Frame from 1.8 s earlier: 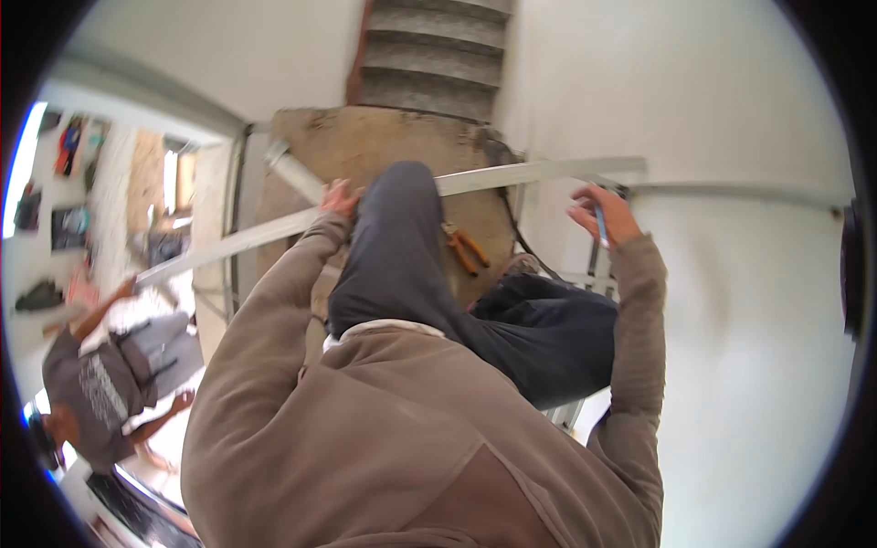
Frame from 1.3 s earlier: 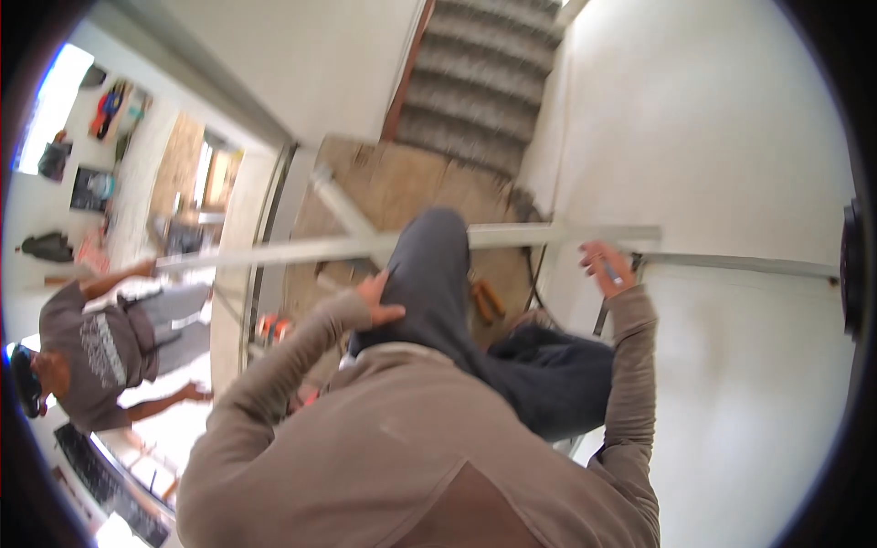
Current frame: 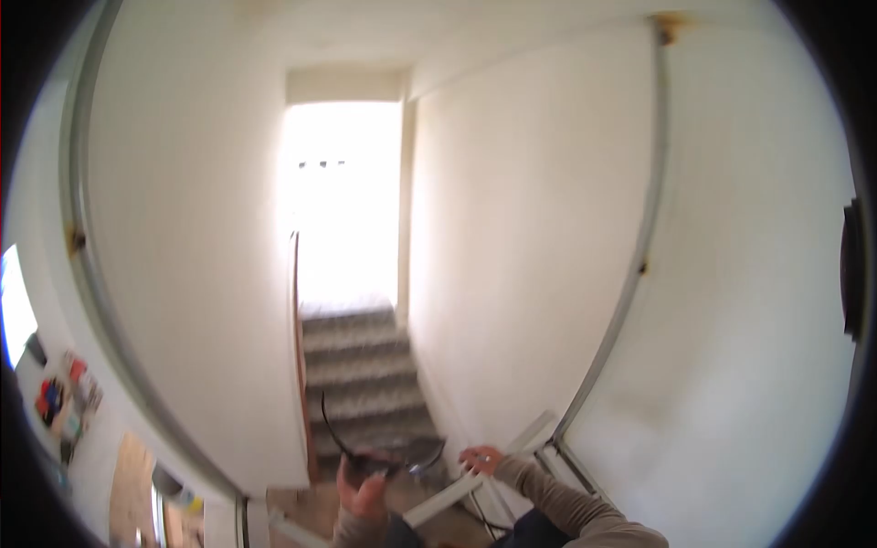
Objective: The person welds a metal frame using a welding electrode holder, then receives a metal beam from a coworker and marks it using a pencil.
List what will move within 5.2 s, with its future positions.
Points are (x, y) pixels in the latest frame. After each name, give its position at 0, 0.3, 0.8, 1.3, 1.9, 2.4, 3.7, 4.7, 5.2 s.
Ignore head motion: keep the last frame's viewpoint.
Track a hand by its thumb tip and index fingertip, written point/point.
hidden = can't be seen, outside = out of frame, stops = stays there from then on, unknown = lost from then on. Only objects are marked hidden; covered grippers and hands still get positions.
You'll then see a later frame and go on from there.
blue pencil: (478, 459) (453, 474) (446, 483) (456, 469) (468, 452) (448, 501) (486, 483) hidden hidden
black sunglasses with blue mirrored lenses: (391, 456) (395, 470) (401, 486) (415, 474) (429, 459) (402, 481) outside outside outside
left hand: (379, 481)/(369, 458) (399, 467)/(391, 452) (403, 465)/(390, 449) (508, 422)/(517, 391) (555, 451)/(586, 433) (385, 454)/(377, 438) outside outside outside
right hand: (459, 456)/(456, 462) (422, 461)/(415, 465) (417, 478)/(415, 480) (439, 466)/(435, 466) (438, 448)/(434, 452) (415, 483)/(412, 480) (458, 472)/(456, 475) (448, 486)/(456, 483) (437, 489)/(445, 484)

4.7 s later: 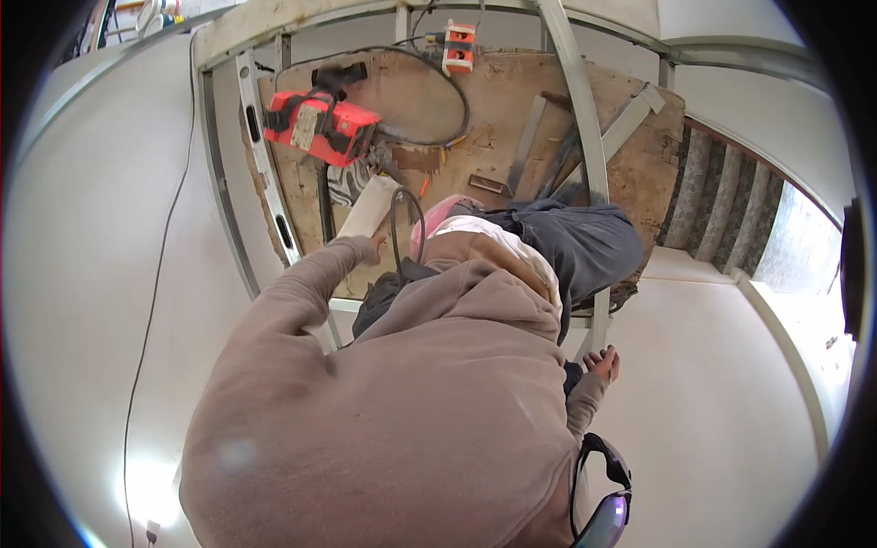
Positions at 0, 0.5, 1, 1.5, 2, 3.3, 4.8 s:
blue pencil: hidden hidden (633, 417) (397, 384) hidden hidden (553, 219)
left hand: (377, 260)/(386, 237) (373, 268)/(369, 242) (432, 176)/(439, 176) (605, 113)/(606, 106) (602, 268)/(623, 267) (373, 6)/outside (469, 203)/(483, 188)
right hand: (614, 346)/(610, 346) (620, 341)/(617, 341) (647, 407)/(649, 398) (405, 384)/(405, 399) (415, 349)/(416, 354) (624, 361)/(619, 359) (547, 208)/(547, 195)

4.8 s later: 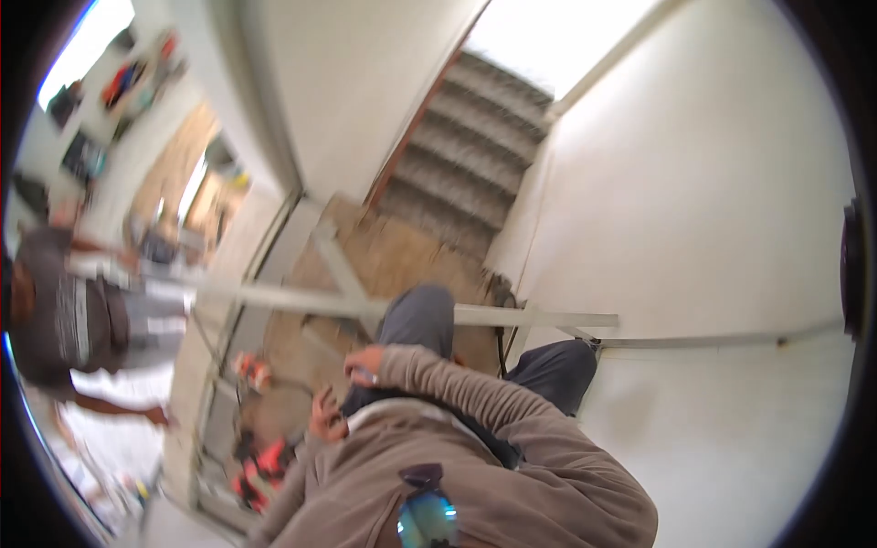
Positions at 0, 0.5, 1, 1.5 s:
tape measure: hidden (352, 392) (346, 393) (260, 406)
left hand: (345, 424)/(339, 410) (355, 416)/(347, 393) (348, 410)/(338, 389) (274, 411)/(265, 395)
right hand: (355, 379)/(348, 374) (365, 381)/(354, 377) (357, 379)/(352, 373) (347, 365)/(344, 354)

